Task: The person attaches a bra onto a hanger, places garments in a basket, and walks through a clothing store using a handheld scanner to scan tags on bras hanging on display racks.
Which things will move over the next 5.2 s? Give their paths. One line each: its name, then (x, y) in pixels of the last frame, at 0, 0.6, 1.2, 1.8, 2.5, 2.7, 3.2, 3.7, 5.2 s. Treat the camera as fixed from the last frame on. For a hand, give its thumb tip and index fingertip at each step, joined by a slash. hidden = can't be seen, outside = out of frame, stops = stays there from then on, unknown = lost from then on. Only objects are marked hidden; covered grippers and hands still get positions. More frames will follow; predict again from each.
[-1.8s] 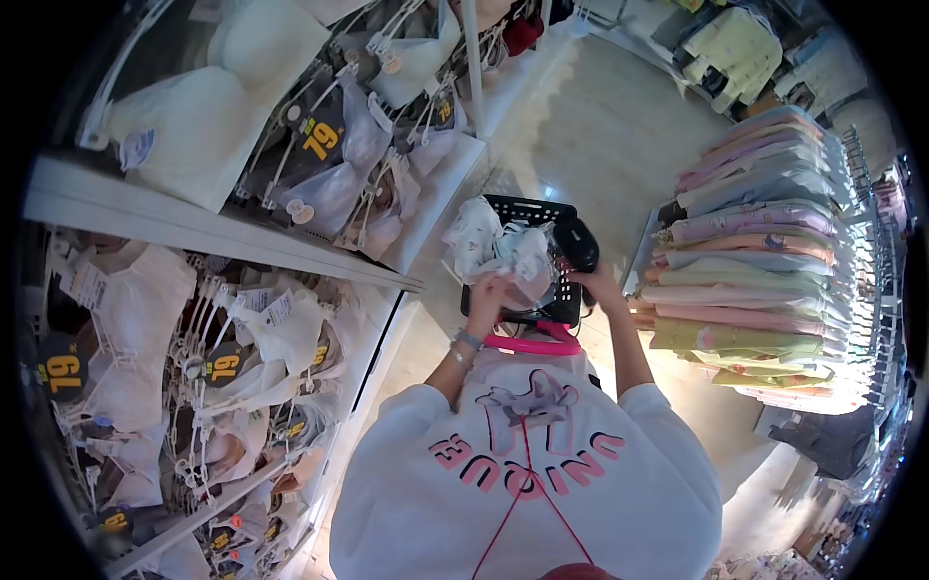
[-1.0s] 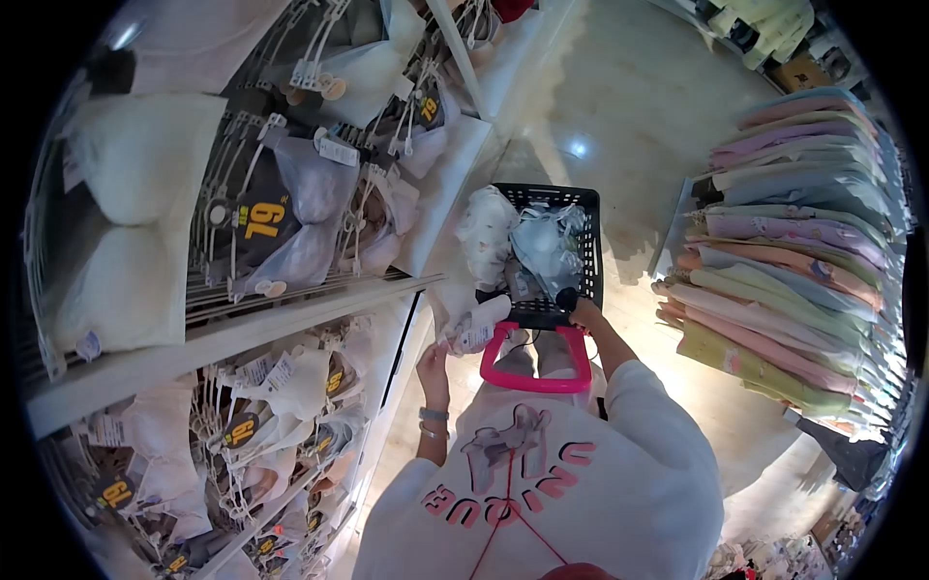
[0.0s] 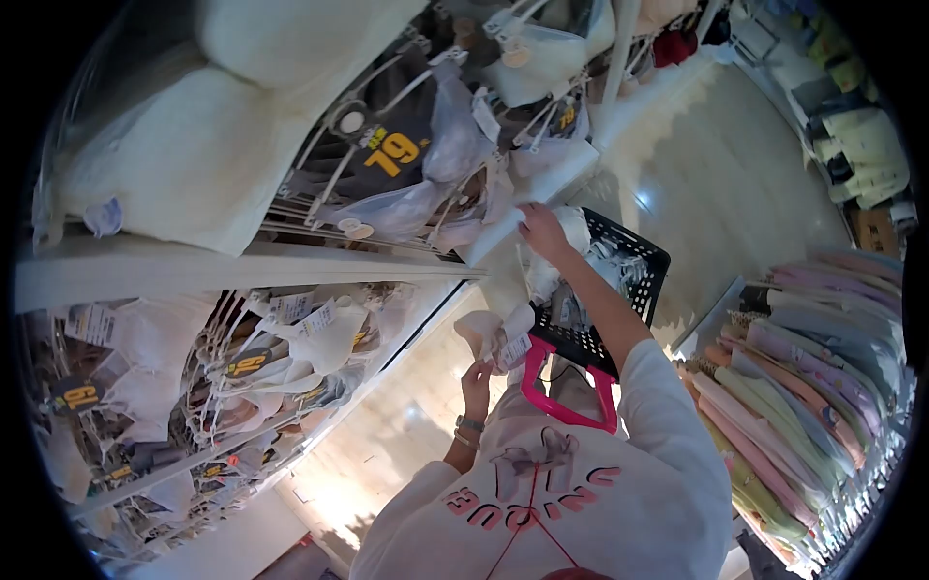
pale pink bra: (496, 336) (479, 377) (492, 362) (535, 368) (578, 411) (572, 409) (557, 418) (547, 410) (554, 409)
white plastic hanger: hidden hidden (515, 323) (652, 333) (716, 341) (629, 360) (590, 345) (556, 372) (578, 377)
left hand: (489, 364)/(493, 370) (468, 396)/(470, 396) (470, 362)/(472, 360) (491, 341)/(501, 311) (490, 343)/(495, 336) (491, 349)/(496, 342) (491, 388)/(517, 346) (491, 387)/(501, 377) (520, 366)/(522, 349)
right hand: (520, 224)/(518, 208) (491, 185)/(487, 181) (503, 306)/(509, 299) (613, 343)/(619, 327) (696, 385)/(706, 372) (678, 382)/(686, 360) (615, 395)/(632, 373) (597, 396)/(605, 383) (595, 394)/(615, 393)

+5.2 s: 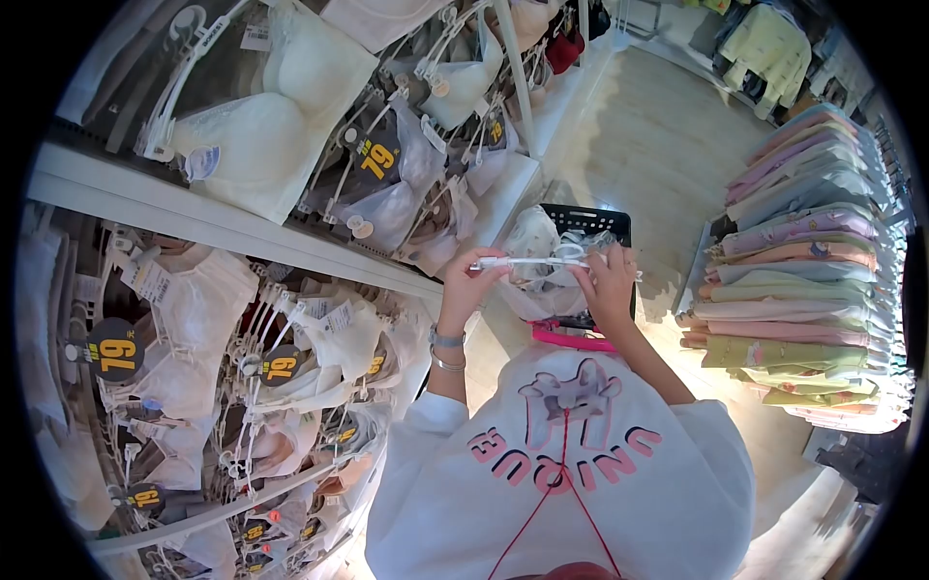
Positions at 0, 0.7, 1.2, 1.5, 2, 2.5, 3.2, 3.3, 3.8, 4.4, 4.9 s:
pale pink bra: (546, 297) (551, 302) (545, 298) (540, 298) (545, 292) (566, 297) (549, 281) (550, 284) (544, 273) (547, 299) (552, 285)
white plastic hanger: (552, 261) (555, 260) (551, 258) (550, 259) (555, 266) (550, 248) (538, 221) (539, 223) (556, 230) (557, 229) (567, 218)
left hand: (504, 270)/(501, 257) (513, 261)/(519, 269) (498, 260)/(506, 268) (493, 263)/(502, 265) (510, 276)/(500, 266) (492, 279)/(482, 279) (471, 256)/(463, 257) (478, 256)/(465, 256) (483, 257)/(469, 255) (482, 251)/(467, 254) (501, 248)/(489, 251)
right hand: (571, 269)/(587, 264) (571, 266)/(589, 264) (571, 264)/(587, 259) (568, 267)/(585, 264) (571, 271)/(582, 261) (650, 235)/(643, 227) (628, 227)/(626, 219) (626, 225)/(626, 219) (618, 201)/(622, 199) (650, 236)/(616, 221) (617, 218)/(609, 220)

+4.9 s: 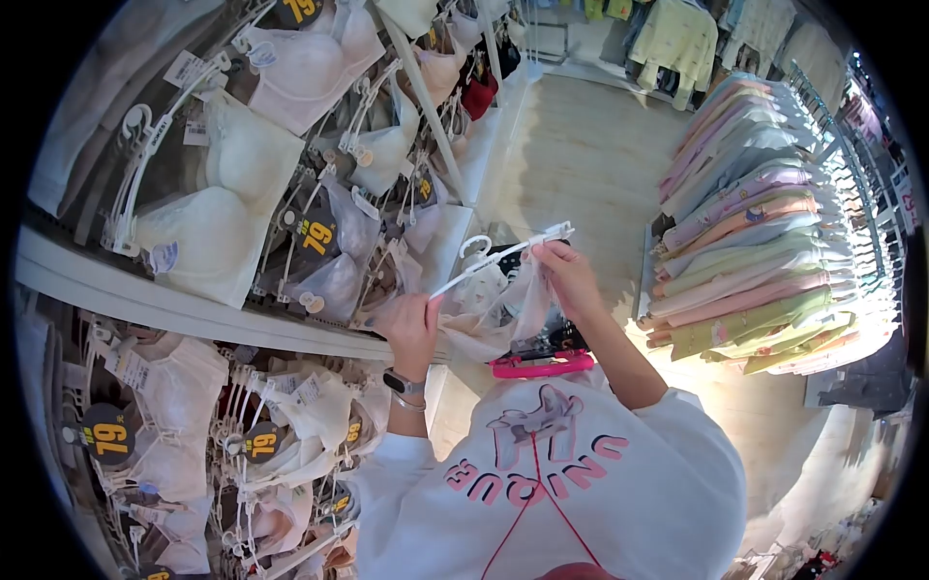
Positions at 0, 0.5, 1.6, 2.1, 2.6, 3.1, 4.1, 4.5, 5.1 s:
pale pink bra: (498, 322) (513, 307) (417, 294) (414, 289) stops
white plastic hanger: (493, 258) (499, 262) (400, 275) (391, 274) (383, 281) stops
black handheld barcode scanner: hidden hidden hidden hidden hidden hidden (570, 333) (558, 319) (522, 277)
left hand: (438, 298)/(427, 304) (450, 302)/(436, 308) (391, 299)/(389, 305) (380, 302)/(379, 310) (457, 322)/(441, 316) (505, 332)/(505, 336) (530, 343)/(528, 346) (534, 333)/(530, 337) (511, 274)/(538, 281)
right hand: (538, 247)/(531, 250) (562, 234)/(559, 247) (524, 336)/(525, 324) (521, 341)/(523, 331) (530, 353)/(534, 342) (536, 375)/(543, 373) (571, 346)/(572, 349) (588, 322)/(590, 327) (542, 368)/(540, 360)

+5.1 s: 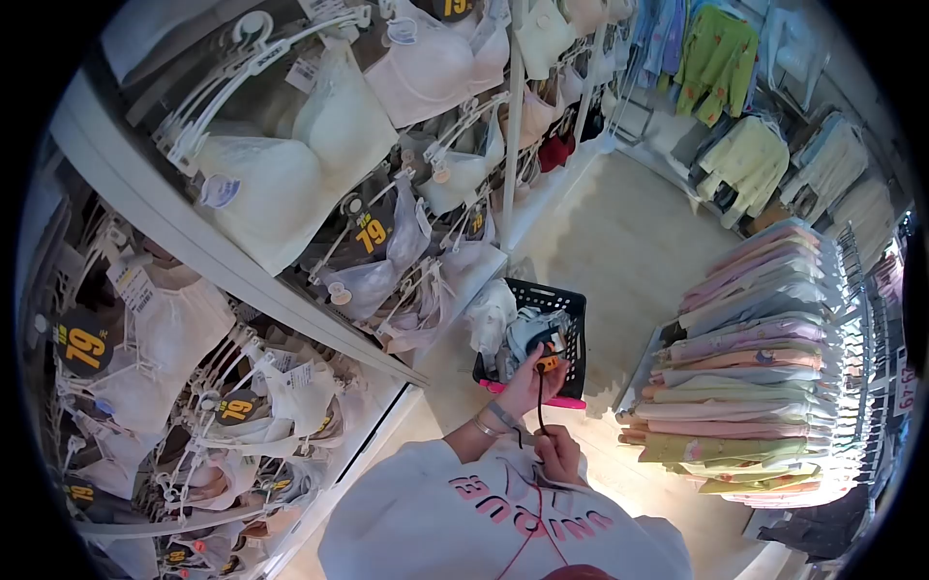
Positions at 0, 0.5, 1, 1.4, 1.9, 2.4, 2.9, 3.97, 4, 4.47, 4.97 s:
black handheld barcode scanner: (549, 349) (585, 366) (571, 372) (571, 385) (557, 370) (548, 360) (567, 344) (614, 87) (607, 70) (552, 34) (595, 198)
black shopping basket cart with pink handle: (534, 339) (534, 339) (526, 334) (528, 341) (541, 337) (558, 327) (586, 321) (604, 271) (601, 269) (595, 256) (602, 259)
left hand: (539, 344)/(561, 358) (559, 422)/(551, 399) (537, 378)/(522, 382) (532, 389)/(515, 397) (524, 366)/(510, 369) (534, 339)/(525, 342) (560, 320)/(558, 316) (620, 281)/(603, 285) (620, 282)/(603, 285) (628, 268)/(615, 274) (504, 298)/(503, 302)
right hand: (539, 439)/(540, 432) (543, 393)/(556, 380) (561, 397)/(567, 391) (551, 406)/(558, 403) (536, 391)/(560, 381) (536, 378)/(556, 366) (566, 360)/(580, 343) (618, 115)/(612, 106) (611, 97)/(604, 86) (558, 61)/(558, 55) (593, 214)/(595, 212)

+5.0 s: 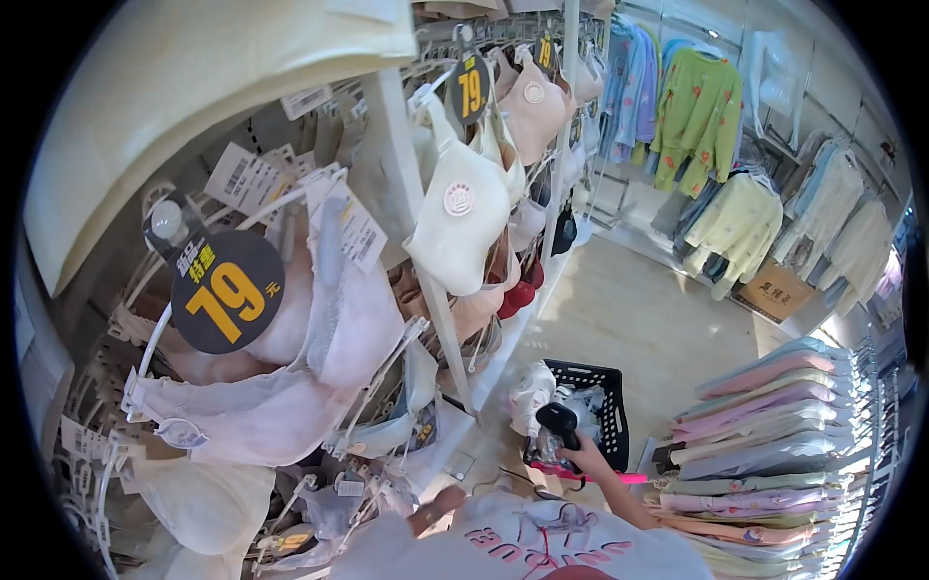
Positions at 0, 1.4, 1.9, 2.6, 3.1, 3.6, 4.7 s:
black handheld barcode scanner: (559, 423) (531, 452) (531, 450) (534, 449) (533, 448) (535, 448) (485, 280)
left hand: (465, 501)/(465, 502) (459, 572)/(459, 574) (460, 569)/(460, 571) (463, 571)/(463, 573) (461, 575)/(460, 577) (459, 576)/(459, 578) (468, 522)/(468, 524)
right hand: (555, 451)/(559, 440) (537, 477)/(533, 464) (535, 475)/(533, 462) (537, 475)/(537, 464) (535, 474)/(535, 462) (537, 473)/(537, 463) (497, 349)/(495, 323)

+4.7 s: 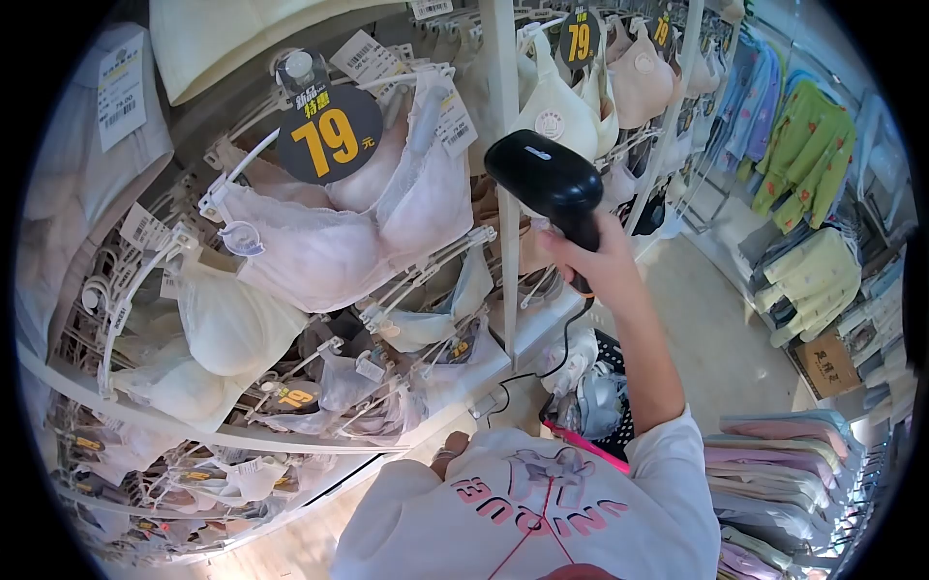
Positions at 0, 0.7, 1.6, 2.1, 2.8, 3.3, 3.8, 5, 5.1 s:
black handheld barcode scanner: (549, 181) (571, 268) (628, 445) (654, 399) (652, 348) (662, 315) (683, 291) (726, 264) (730, 259)
black shopping basket cart with pink handle: (592, 389) (592, 389) (617, 398) (620, 365) (637, 332) (661, 324) (684, 311) (719, 284) (722, 285)
left hand: (464, 451)/(463, 453) (466, 425)/(469, 429) (590, 456)/(587, 448) (618, 422)/(612, 414) (624, 364)/(623, 354) (640, 321)/(639, 312) (664, 293)/(666, 286) (712, 262)/(713, 257) (715, 261)/(716, 257)
right hand: (542, 242)/(549, 224) (565, 320)/(569, 302) (610, 449)/(619, 459) (642, 406)/(647, 419) (639, 358)/(648, 361) (651, 328)/(665, 324) (670, 300)/(685, 298) (717, 271)/(728, 271) (724, 266)/(734, 266)

